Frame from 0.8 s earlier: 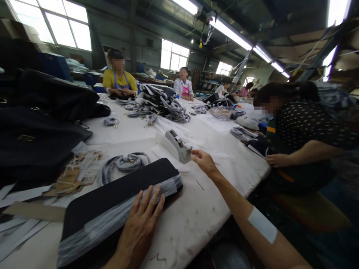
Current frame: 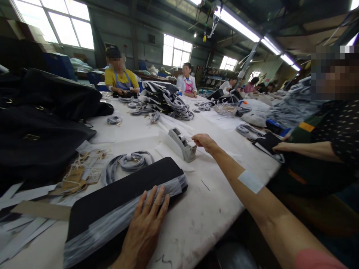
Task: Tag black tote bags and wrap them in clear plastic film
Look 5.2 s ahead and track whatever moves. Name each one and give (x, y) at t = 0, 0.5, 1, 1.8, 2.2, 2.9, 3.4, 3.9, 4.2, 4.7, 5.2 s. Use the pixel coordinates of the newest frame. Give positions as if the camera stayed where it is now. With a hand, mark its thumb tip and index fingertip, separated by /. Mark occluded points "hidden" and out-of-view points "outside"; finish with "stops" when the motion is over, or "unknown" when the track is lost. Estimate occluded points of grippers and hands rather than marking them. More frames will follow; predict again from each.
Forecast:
left hand: (161, 214)/(169, 197) (162, 214)/(170, 196) (162, 213)/(169, 197) (163, 213)/(169, 197) (162, 212)/(170, 197) (157, 212)/(169, 197) (154, 213)/(169, 197) (160, 213)/(170, 197) stops
right hand: (192, 138)/(194, 141) (197, 151)/(200, 154) (180, 174)/(182, 175) (176, 179)/(182, 166) (181, 176)/(184, 174) (188, 142)/(191, 145) (189, 139)/(191, 142) (198, 156)/(201, 157) (196, 169)/(197, 170) (175, 190)/(178, 187) (179, 183)/(183, 165)

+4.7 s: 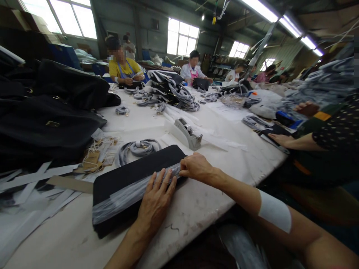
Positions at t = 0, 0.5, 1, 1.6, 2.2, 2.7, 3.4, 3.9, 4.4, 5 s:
black tote bag: (139, 187) (139, 187) (139, 187) (139, 187) (139, 187) (139, 187) (139, 187) (150, 171) (140, 187) (163, 242)
right hand: (181, 173)/(184, 171) (184, 168)/(188, 152) (177, 155)/(182, 141) (171, 148)/(168, 143) (179, 150)/(178, 145) (160, 156)/(163, 148) (160, 153)/(166, 144) (161, 153)/(168, 143) (173, 145)/(176, 138) (212, 157)/(205, 159)

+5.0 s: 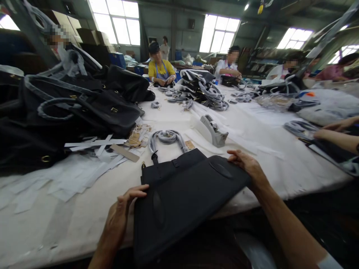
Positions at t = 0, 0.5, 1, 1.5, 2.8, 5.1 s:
black tote bag: (185, 198) (188, 202) (181, 194) (181, 192) (177, 186) (181, 189)
small white tissue piece: hidden hidden hidden hidden (154, 160) (159, 172)
left hand: (121, 195)/(143, 197) (147, 183)/(144, 177) (146, 165)/(143, 159) (148, 144)/(155, 140) (147, 164)/(150, 170) unknown
right hand: (236, 150)/(228, 152) (223, 163)/(218, 165) (218, 163)/(212, 167) (216, 164)/(212, 167) (159, 157)/(152, 156) (225, 164)/(214, 168)

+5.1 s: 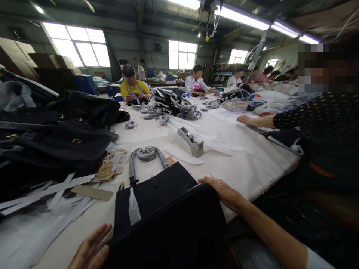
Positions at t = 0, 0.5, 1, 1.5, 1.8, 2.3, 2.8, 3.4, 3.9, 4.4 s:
black tote bag: (165, 220) (161, 206) (161, 206) (171, 218) (170, 220) (171, 219) (169, 214) (183, 194) (182, 195) (183, 186)
white foam strip: (182, 155) (182, 155) (175, 149) (190, 154) (201, 146) (188, 146) (190, 164) (185, 155) (187, 163) (182, 157)
right hand: (204, 177)/(197, 183) (188, 159)/(188, 157) (181, 163)/(184, 155) (190, 162)/(192, 163) (197, 151)/(199, 154) (187, 166)/(189, 168) (198, 188)/(203, 186) (186, 173)/(190, 173) (195, 193)/(199, 190) (187, 173)/(189, 173)

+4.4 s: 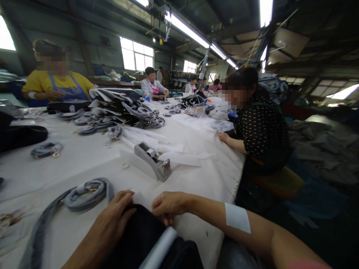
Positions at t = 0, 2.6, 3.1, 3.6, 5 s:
black tote bag: (149, 241) hidden hidden (156, 247) hidden
white foam strip: hidden hidden hidden outside (156, 196)

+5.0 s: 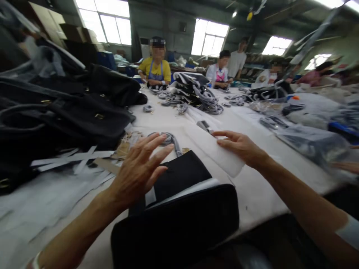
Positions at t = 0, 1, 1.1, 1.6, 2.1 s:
black tote bag: (174, 213) (166, 209) (166, 209) (159, 203) (161, 202)
white foam strip: (218, 152) (72, 205) (75, 204) (100, 188) (122, 168)
left hand: (161, 165)/(169, 149) (55, 196)/(91, 188) (45, 199)/(92, 186) (103, 180)/(105, 177) (127, 179)/(128, 173)
right hand: (217, 141)/(212, 137) (118, 209)/(125, 201) (117, 209)/(127, 200) (118, 200)/(134, 194) (123, 193)/(133, 193)

